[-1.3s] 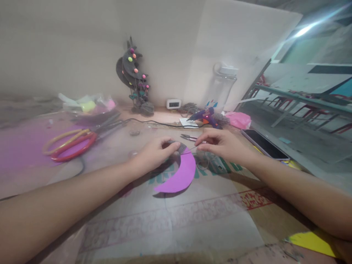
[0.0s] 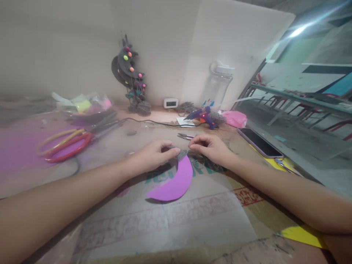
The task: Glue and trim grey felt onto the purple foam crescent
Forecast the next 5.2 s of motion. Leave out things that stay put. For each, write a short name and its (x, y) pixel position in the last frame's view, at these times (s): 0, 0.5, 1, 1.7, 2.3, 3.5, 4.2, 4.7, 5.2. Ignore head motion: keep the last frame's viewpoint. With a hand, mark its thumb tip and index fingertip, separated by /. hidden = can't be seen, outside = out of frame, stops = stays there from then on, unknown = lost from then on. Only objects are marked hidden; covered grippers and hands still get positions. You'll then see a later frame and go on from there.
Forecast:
purple foam crescent with grey yarn wrapping: (182, 177) (183, 181) (183, 183) (185, 172) (185, 177) (187, 169) (186, 173) stops
left hand: (181, 150)/(174, 160) (183, 152)/(174, 164) (184, 154)/(175, 165) (181, 147)/(176, 157) (182, 151)/(175, 160) (180, 144)/(178, 152) (181, 147)/(177, 153) (180, 146)/(177, 157) (180, 149)/(176, 159)
right hand: (190, 147)/(190, 148) (190, 146)/(190, 147) (190, 146)/(190, 148) (190, 149)/(184, 138) (189, 150)/(190, 152) (186, 155)/(193, 161) (185, 160)/(194, 164) stops

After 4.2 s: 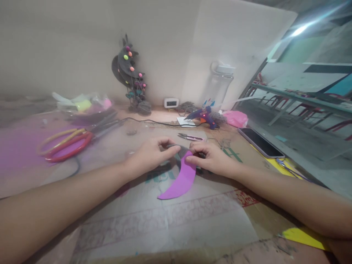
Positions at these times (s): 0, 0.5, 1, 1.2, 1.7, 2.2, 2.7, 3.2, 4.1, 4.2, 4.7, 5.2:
purple foam crescent with grey yarn wrapping: (186, 173) (187, 174) (187, 175) (187, 174) (188, 174) (188, 173) (192, 170) (204, 175) (192, 176) (191, 177) (189, 175) (185, 169)
left hand: (181, 147)/(177, 153) (181, 146)/(177, 157) (180, 149)/(176, 159) (179, 146)/(176, 157) (181, 154)/(179, 156) (178, 155)/(181, 156) (180, 149)/(184, 142) (185, 158)/(184, 152) (182, 148)/(177, 155) (181, 148)/(176, 156) (182, 147)/(175, 156) (180, 145)/(176, 147)
right hand: (185, 160)/(195, 164) (186, 160)/(195, 165) (186, 160)/(196, 165) (186, 159)/(196, 164) (186, 159)/(196, 164) (186, 158)/(195, 164) (187, 153)/(196, 161) (189, 156)/(200, 163) (186, 155)/(195, 162) (188, 152)/(190, 156) (190, 150)/(192, 153) (214, 120)/(217, 116)

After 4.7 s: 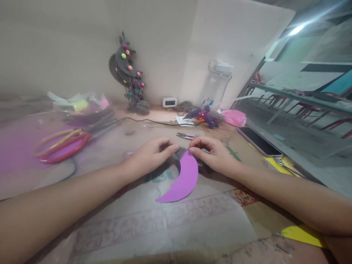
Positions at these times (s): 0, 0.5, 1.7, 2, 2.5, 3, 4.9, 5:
purple foam crescent with grey yarn wrapping: (188, 175) (184, 169) (177, 163) (173, 160) stops
blue hot glue gun: (200, 115) (200, 115) (217, 133) (213, 143) (213, 144) (212, 144) (213, 118) (213, 118)
left hand: (180, 146)/(174, 155) (178, 145)/(175, 146) (175, 140)/(170, 144) (172, 137)/(171, 140) stops
right hand: (189, 150)/(191, 153) (212, 119)/(216, 115) (208, 140)/(207, 142) (206, 150)/(204, 151) (205, 150)/(208, 153) (203, 150)/(206, 151) (210, 125)/(209, 132) unknown

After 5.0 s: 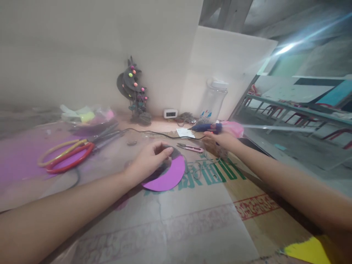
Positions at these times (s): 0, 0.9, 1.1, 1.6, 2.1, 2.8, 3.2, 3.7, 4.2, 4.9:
purple foam crescent with grey yarn wrapping: (174, 172) (174, 172) (174, 171) (175, 176) (177, 178) (180, 181) (179, 179) (180, 166) (187, 151) (191, 150)
blue hot glue gun: (210, 131) (203, 129) stops
left hand: (173, 149)/(171, 153) (174, 149)/(172, 153) (173, 149)/(172, 150) (174, 153)/(173, 158) (176, 154)/(174, 161) (177, 155)/(175, 160) (177, 153)/(174, 159) (172, 146)/(169, 144) (173, 147)/(166, 158) (172, 146)/(166, 156)

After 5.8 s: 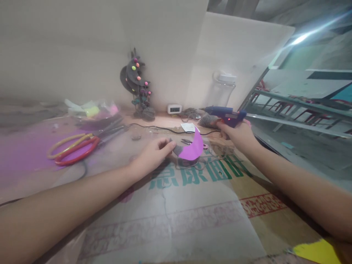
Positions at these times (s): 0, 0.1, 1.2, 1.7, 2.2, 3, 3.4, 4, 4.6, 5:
blue hot glue gun: (224, 114) (225, 126) (210, 157) (209, 158) (210, 157) (211, 155) (211, 154) (211, 152) (212, 150) (223, 132)
right hand: (218, 123)/(215, 125) (216, 133)/(215, 135) (202, 163)/(206, 160) (202, 164)/(206, 162) (202, 162)/(205, 160) (202, 160)/(203, 155) (203, 158)/(205, 157) (204, 156)/(206, 156) (203, 155)/(203, 151) (217, 135)/(217, 147)

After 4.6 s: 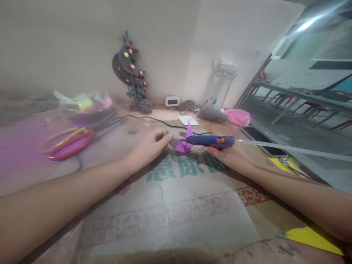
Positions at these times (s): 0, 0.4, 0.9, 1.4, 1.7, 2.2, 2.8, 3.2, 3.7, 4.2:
purple foam crescent with grey yarn wrapping: (186, 141) (191, 140) (192, 138) (192, 136) (189, 125) (186, 139) (188, 150) (189, 149) (190, 152) (191, 156)
blue hot glue gun: (210, 141) (222, 120) (206, 110) (207, 115) stops
left hand: (174, 136)/(166, 145) (172, 133)/(165, 143) (173, 134)/(165, 144) (173, 133)/(165, 143) (175, 136)/(171, 140) (174, 139)/(173, 134) (183, 158)/(183, 150) (185, 153)/(182, 149) (185, 158)/(183, 152) (178, 142)/(179, 140)
right hand: (201, 146)/(201, 143) (216, 126)/(215, 138) (202, 117)/(205, 122) (212, 121)/(224, 125) (187, 153)/(190, 149) (184, 159)/(182, 164) (191, 143)/(186, 148) (194, 138)/(195, 143) (194, 144)/(188, 142) (193, 148)/(192, 152)

